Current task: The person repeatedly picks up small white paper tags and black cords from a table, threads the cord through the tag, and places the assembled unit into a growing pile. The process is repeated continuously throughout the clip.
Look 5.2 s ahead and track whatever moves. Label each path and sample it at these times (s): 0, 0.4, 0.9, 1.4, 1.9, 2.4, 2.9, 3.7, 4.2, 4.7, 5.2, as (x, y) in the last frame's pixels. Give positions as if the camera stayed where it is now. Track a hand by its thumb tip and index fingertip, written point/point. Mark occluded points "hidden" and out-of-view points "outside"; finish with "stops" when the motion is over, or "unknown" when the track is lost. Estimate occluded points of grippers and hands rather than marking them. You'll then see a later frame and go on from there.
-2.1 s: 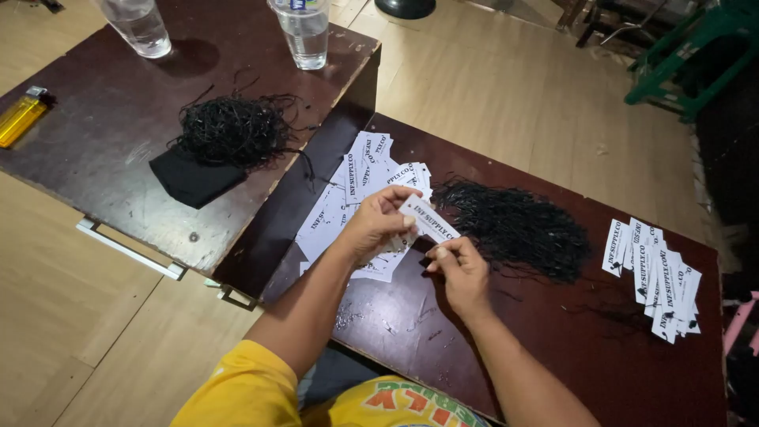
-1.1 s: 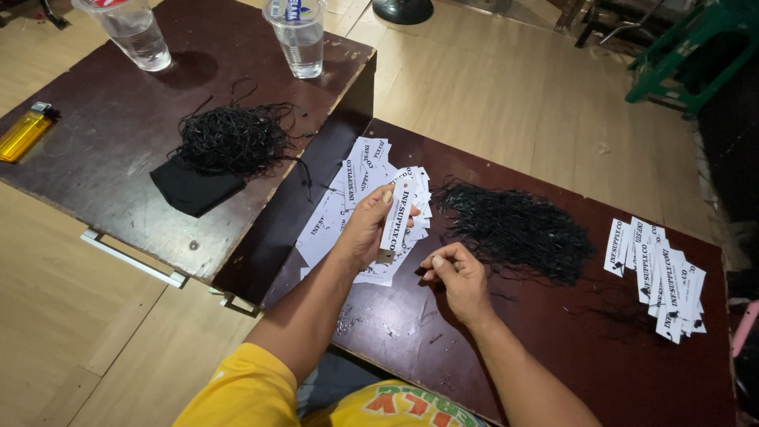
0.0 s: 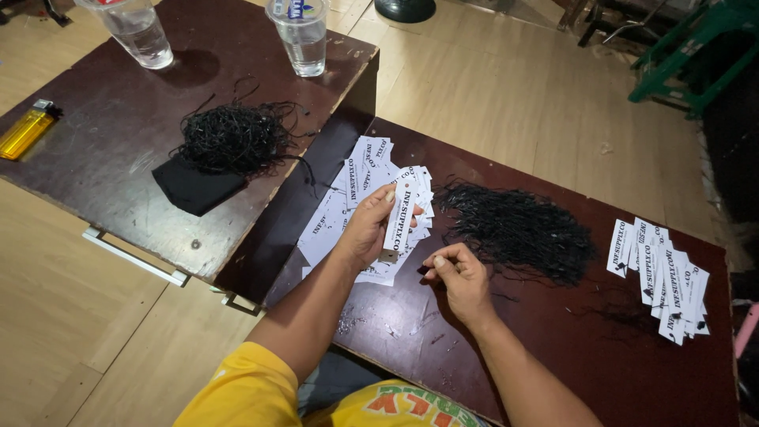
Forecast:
white paper tag: (401, 217) (409, 222) (433, 254) (468, 272) (476, 284) (474, 286) (499, 291) (499, 294) (494, 300) stops
thin black cord: (427, 269) (434, 262) (462, 254) (494, 248) (530, 279) (513, 283) (522, 280) (517, 275) stops
left hand: (393, 196)/(408, 186) (403, 203)/(418, 189) (439, 241)/(453, 225) (474, 245)/(480, 235) (465, 296)/(464, 272) (476, 290)/(465, 279) (510, 286)/(513, 272) (510, 271)/(519, 271) (504, 274)/(512, 272) (505, 275)/(505, 279) (506, 275)/(506, 280)
right hand: (437, 256)/(433, 258) (448, 251)/(445, 252) (463, 242)/(464, 245) (500, 243)/(501, 244) (545, 269)/(544, 270) (523, 276)/(522, 278) (531, 271)/(530, 274) (525, 274)/(523, 277) (520, 276)/(517, 278) stops

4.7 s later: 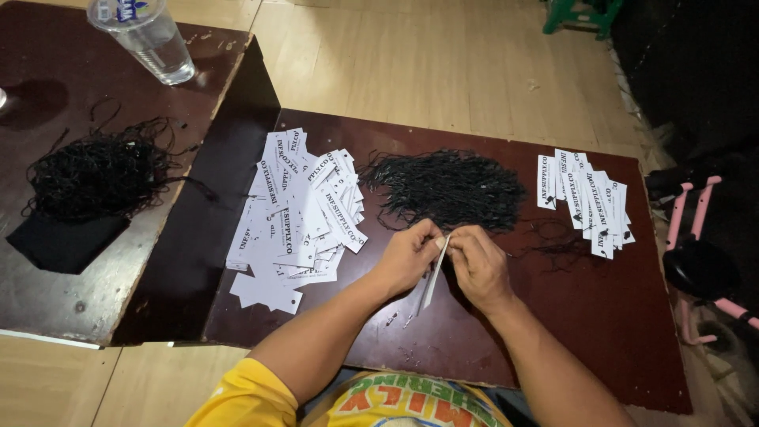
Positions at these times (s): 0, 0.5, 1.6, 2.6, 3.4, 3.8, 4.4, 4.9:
white paper tag: (435, 269) (435, 270) (427, 277) (462, 203) (466, 196) (520, 181) (644, 179) (616, 200)
thin black cord: (445, 242) (446, 242) (444, 246) (453, 249) (445, 240) (490, 233) (593, 238) (577, 246)
left hand: (440, 241)/(442, 245) (441, 241)/(443, 246) (437, 238)/(439, 246) (446, 249)/(443, 241) (426, 223)/(418, 234) (447, 245)/(441, 250) (459, 278)/(457, 278) (454, 270)/(454, 269)
right hand: (451, 242)/(449, 247) (452, 244)/(451, 248) (449, 246)/(445, 237) (472, 230)/(473, 230) (472, 229)/(476, 228) (507, 216)/(514, 214) (620, 216)/(630, 214) (611, 209)/(631, 208)

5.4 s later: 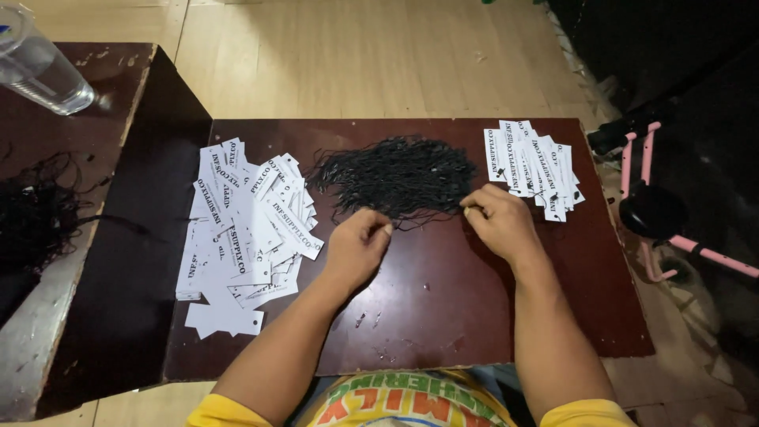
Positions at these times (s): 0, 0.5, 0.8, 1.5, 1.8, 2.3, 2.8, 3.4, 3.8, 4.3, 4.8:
thin black cord: hidden (433, 218) (434, 218) (431, 220) (429, 218) (417, 222) (431, 208) (400, 243) (397, 245) (402, 237) (385, 260)
left hand: (389, 228)/(390, 224) (393, 234)/(390, 229) (391, 229)/(389, 225) (392, 230)/(390, 227) (393, 231)/(393, 225) (404, 238)/(403, 232) (366, 209)/(368, 209) (404, 240)/(408, 213) (403, 240)/(410, 210) (396, 232)/(398, 208) (326, 209)/(312, 200)
right hand: (472, 209)/(463, 205) (470, 220)/(464, 215) (471, 221)/(465, 214) (466, 225)/(469, 222) (462, 220)/(464, 219) (438, 216)/(432, 213) (498, 195)/(494, 186) (407, 245)/(401, 233) (400, 250)/(398, 247) (404, 237)/(406, 241) (389, 258)/(388, 263)

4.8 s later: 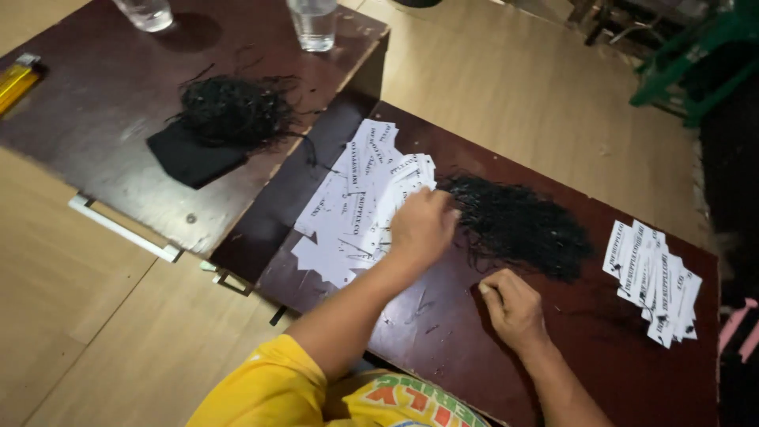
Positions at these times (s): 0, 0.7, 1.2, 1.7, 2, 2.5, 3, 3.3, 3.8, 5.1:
white paper tag: hidden hidden (392, 185) (401, 177) (419, 182) (446, 219) (493, 250) (499, 266) (499, 262) (486, 278)
thin black cord: (479, 285) (480, 285) (480, 283) (470, 283) (455, 276) (462, 261) (511, 251) (517, 252) (516, 251) (502, 252)
left hand: (454, 214)/(446, 201) (408, 218)/(379, 201) (401, 216)/(383, 204) (400, 207)/(385, 169) (406, 210)/(424, 184) (441, 213)/(442, 219) (498, 231)/(491, 231) (507, 251)/(513, 245) (505, 254)/(519, 238) (497, 242)/(494, 252)
right hand: (484, 285)/(481, 289) (487, 283)/(487, 290) (486, 282)/(486, 290) (474, 284)/(474, 287) (457, 274)/(460, 277) (464, 257)/(467, 262) (521, 248)/(516, 252) (525, 246)/(522, 250) (524, 246)/(522, 250) (510, 254)/(509, 248)

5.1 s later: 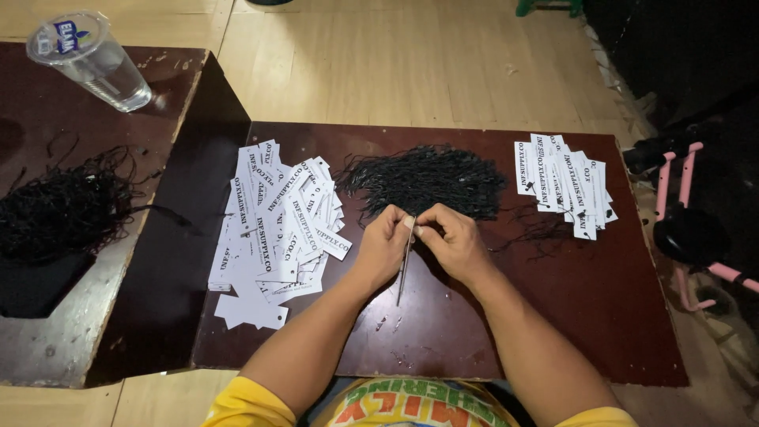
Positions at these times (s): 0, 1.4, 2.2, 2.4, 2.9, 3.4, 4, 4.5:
white paper tag: (406, 261) (438, 179) (483, 158) (494, 153) (622, 161) (589, 186) hidden hidden
thin black cord: (414, 228) (419, 222) (468, 206) (478, 207) (581, 216) hidden hidden hidden
left hand: (406, 219)/(409, 229) (399, 208)/(399, 211) (421, 243)/(417, 243) (433, 259)/(434, 254) (428, 253)/(429, 248) (426, 249)/(427, 242) (415, 231)/(419, 226) (416, 233)/(418, 229)
right hand: (419, 228)/(416, 222) (444, 203)/(444, 206) (481, 187)/(478, 190) (496, 183)/(495, 183) (626, 188)/(633, 182) (550, 180)/(552, 176) (481, 223)/(475, 216) (493, 223)/(492, 220)

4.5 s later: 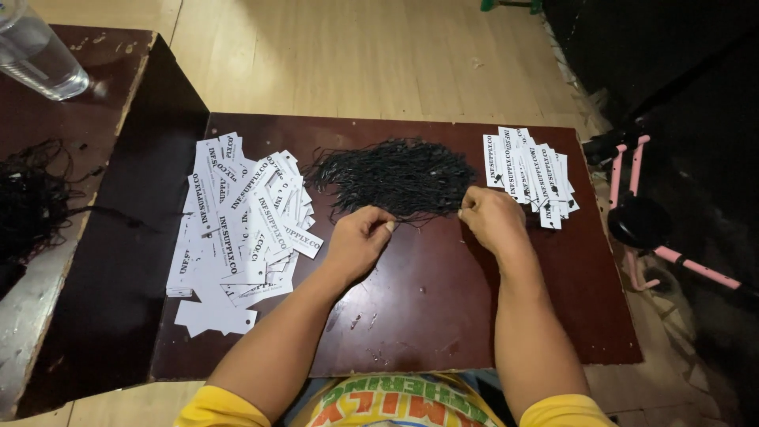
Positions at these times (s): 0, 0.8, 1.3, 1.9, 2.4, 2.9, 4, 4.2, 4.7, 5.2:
thin black cord: (429, 216) (429, 217) (429, 217) (417, 219) (406, 223) (425, 208) (437, 216) (424, 213) (396, 237) (402, 229)
left hand: (390, 226)/(392, 222) (391, 226)/(393, 222) (391, 226)/(394, 222) (406, 241)/(405, 192) (405, 236)/(400, 194) (389, 217)/(391, 216) (385, 223)/(387, 226) (374, 213)/(373, 213) (401, 235)/(399, 225) (393, 232)/(392, 228)
right hand: (466, 214)/(465, 211) (466, 215)/(467, 215) (466, 215)/(466, 219) (430, 212)/(423, 210) (415, 218)/(411, 215) (463, 184)/(461, 175) (486, 180)/(488, 177) (470, 193)/(467, 186) (394, 243)/(386, 208) (412, 229)/(410, 231)

